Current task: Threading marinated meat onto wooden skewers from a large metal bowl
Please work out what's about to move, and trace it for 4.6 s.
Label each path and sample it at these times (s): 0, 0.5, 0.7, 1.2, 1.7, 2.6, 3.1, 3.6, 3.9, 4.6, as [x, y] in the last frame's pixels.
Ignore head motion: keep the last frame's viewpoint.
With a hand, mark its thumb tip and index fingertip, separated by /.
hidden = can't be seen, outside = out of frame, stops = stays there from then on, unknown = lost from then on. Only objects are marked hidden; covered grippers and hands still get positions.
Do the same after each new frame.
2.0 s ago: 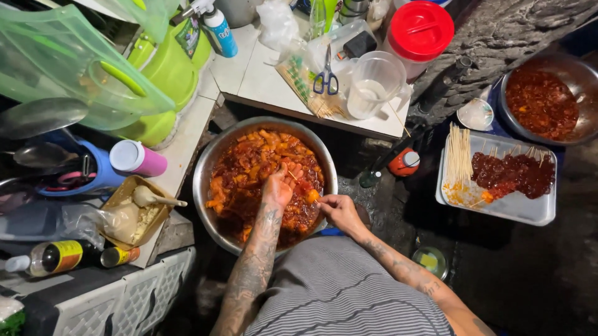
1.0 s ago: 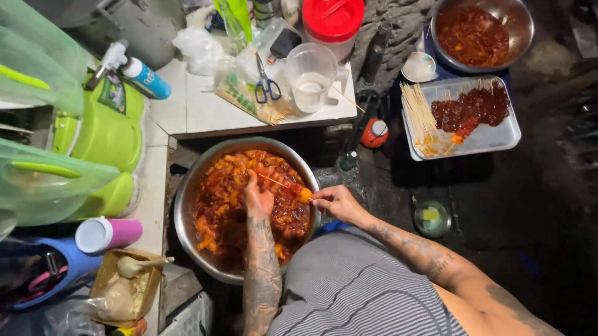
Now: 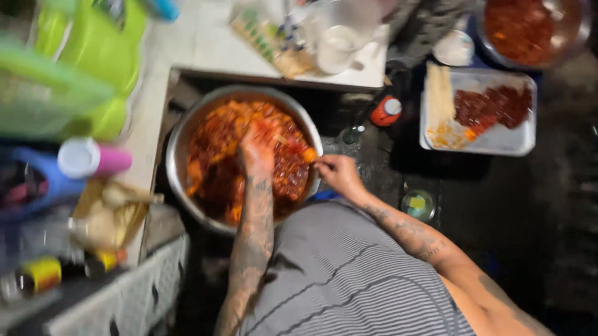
wooden skewer loaded with meat: [298, 148] [292, 156] [292, 157] [292, 158] [290, 157] [290, 161] [290, 161] [286, 164] [284, 161] [287, 159]
red marinated meat slice: [266, 132] [267, 131] [267, 133] [277, 138] [271, 138] [266, 141] [269, 146] [275, 150] [275, 150] hidden
left hand: [253, 123]/[261, 121] [260, 125]/[265, 130] [256, 126]/[263, 135] [272, 132]/[276, 139] [256, 126]/[257, 128] [249, 132]/[249, 129] [254, 136]/[253, 135] [261, 140]/[253, 143] [264, 141]/[258, 142] [260, 137]/[251, 144]
right hand: [316, 165]/[312, 160] [309, 174]/[306, 170] [312, 173]/[308, 170] [309, 173]/[307, 171] [311, 172]/[308, 169] [318, 179]/[313, 176] [316, 179]/[312, 177] [307, 182]/[304, 180] [306, 177]/[303, 175] [312, 180]/[308, 176]

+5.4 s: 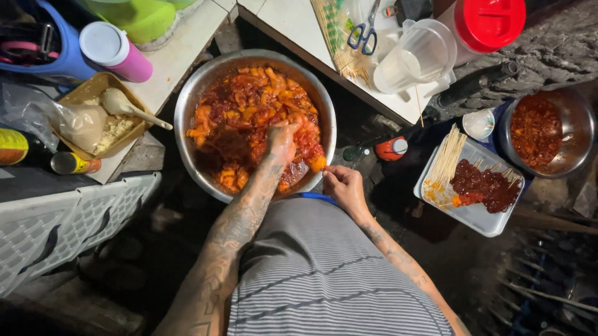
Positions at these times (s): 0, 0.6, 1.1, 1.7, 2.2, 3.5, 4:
wooden skewer loaded with meat: [310, 147] [316, 146] [313, 146] [308, 149] [311, 145] [301, 142] [303, 132]
left hand: [300, 124]/[294, 122] [298, 116]/[292, 116] [312, 118]/[299, 114] [298, 117]/[290, 128] [300, 112]/[291, 116] [307, 126]/[300, 121] [317, 135]/[311, 121]
right hand: [323, 175]/[321, 171] [336, 176]/[334, 170] [326, 176]/[323, 172] [326, 173]/[325, 171] [331, 173]/[327, 168] [314, 168]/[311, 166] [312, 165]/[312, 159]

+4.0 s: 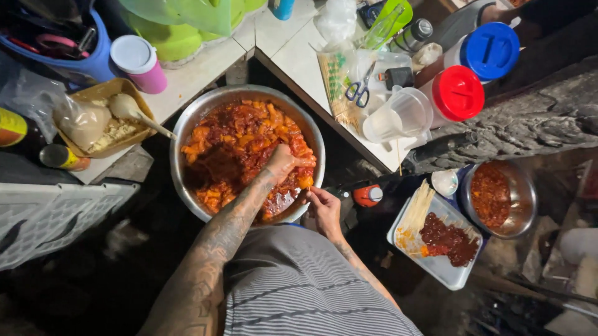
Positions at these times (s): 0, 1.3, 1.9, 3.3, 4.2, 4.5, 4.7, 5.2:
wooden skewer loaded with meat: [302, 162] [298, 162] [271, 168] [251, 152] [253, 148] [251, 144] [253, 150] [251, 173]
blue-handled scissors: [361, 86] [361, 86] [361, 86] [315, 160] [328, 182] [322, 181] [321, 185] [309, 190]
left hand: [314, 167]/[309, 154] [307, 176]/[307, 164] [268, 136]/[263, 141] [269, 124]/[263, 125] [302, 145]/[297, 144] [294, 149]/[291, 149] [288, 152]/[284, 153] [266, 163]/[261, 166]
right hand: [307, 193]/[307, 188] [304, 187]/[303, 188] [316, 166]/[319, 161] [322, 163]/[307, 177] [330, 208]/[316, 198] [316, 208]/[316, 198] [310, 206]/[319, 200] [295, 199]/[301, 198]

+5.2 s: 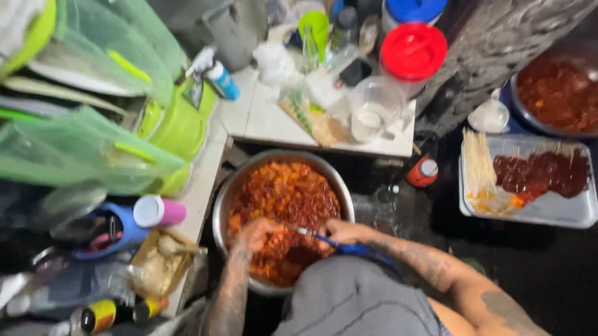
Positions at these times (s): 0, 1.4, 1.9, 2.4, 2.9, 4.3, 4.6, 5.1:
wooden skewer loaded with meat: [276, 245] [275, 254] [283, 226] [293, 224] [301, 227] [314, 208] [325, 212] [456, 226]
blue-handled scissors: [322, 238] [333, 97] [333, 109] stops
left hand: [283, 229]/[281, 232] [250, 249]/[245, 246] [250, 208]/[252, 207] [266, 205]/[260, 201] [285, 212]/[281, 203] [330, 229]/[322, 214] [332, 233]/[331, 222] [321, 242]/[317, 239]
right hand: [317, 252]/[324, 245] [325, 119]/[326, 120] [321, 248]/[318, 247] [321, 249]/[323, 252] [326, 251]/[325, 252] [331, 244]/[327, 242] [346, 243]/[343, 242] [458, 261]/[456, 259]

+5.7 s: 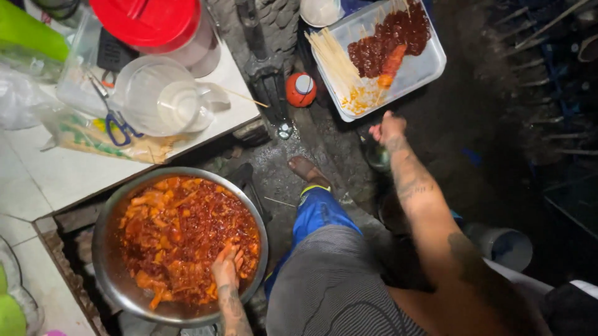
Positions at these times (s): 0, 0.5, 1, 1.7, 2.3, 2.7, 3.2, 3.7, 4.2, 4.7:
thin wooden skewer: hidden hidden hidden hidden [239, 203] [218, 238] [183, 289] [185, 300] [202, 297] [214, 290]
orange chunk of marinated fat: hidden hidden hidden hidden hidden [194, 263] [164, 274] [162, 283] [181, 275] [194, 267]
left hand: [234, 247]/[230, 244] [223, 264]/[221, 259] [208, 280]/[204, 276] [234, 256]/[237, 253] [238, 248]/[239, 245] [192, 265]/[191, 259] [169, 276]/[161, 268] [152, 288]/[153, 279] [177, 277]/[176, 269] [191, 269]/[190, 262]
right hand: [385, 111]/[378, 124] [261, 172]/[263, 170] [191, 121]/[185, 121] [189, 152]/[189, 153] [281, 228]/[277, 230] [260, 263]/[258, 266] [239, 291]/[214, 285] [229, 296]/[221, 295] [236, 294]/[232, 292] [241, 291]/[237, 291]

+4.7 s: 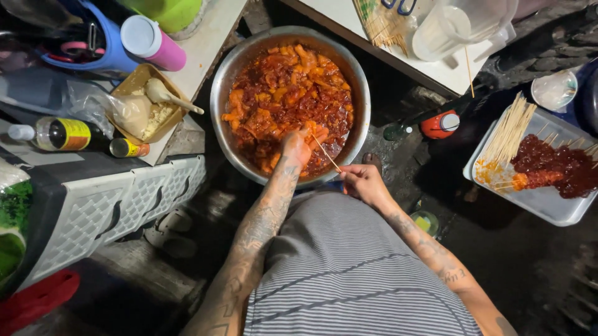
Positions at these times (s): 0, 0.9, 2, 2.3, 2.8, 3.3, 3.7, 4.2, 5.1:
thin wooden skewer: [326, 153] [345, 110] [351, 113] [341, 111] [335, 110] [334, 110] [339, 117] [337, 105] [306, 115]
orange chunk of marinated fat: [310, 129] [355, 124] [360, 130] [351, 128] [346, 126] [346, 128] [349, 134] [347, 121] [318, 128]
small red marinated meat piece: hidden hidden [309, 93] [300, 81] [289, 82] [297, 80] [296, 105] hidden hidden
left hand: [308, 127]/[311, 123] [307, 110]/[296, 115] [314, 86]/[300, 88] [304, 84]/[300, 75] [298, 84]/[294, 80] [304, 83]/[298, 82] [299, 110]/[302, 103] [294, 115]/[295, 116] [271, 122]/[264, 115]
right hand: [342, 174]/[336, 171] [357, 137]/[354, 124] [363, 145]/[362, 132] [355, 144]/[355, 129] [350, 142]/[350, 127] [350, 143]/[348, 129] [352, 146]/[351, 137] [350, 135]/[348, 127] [322, 143]/[321, 133]

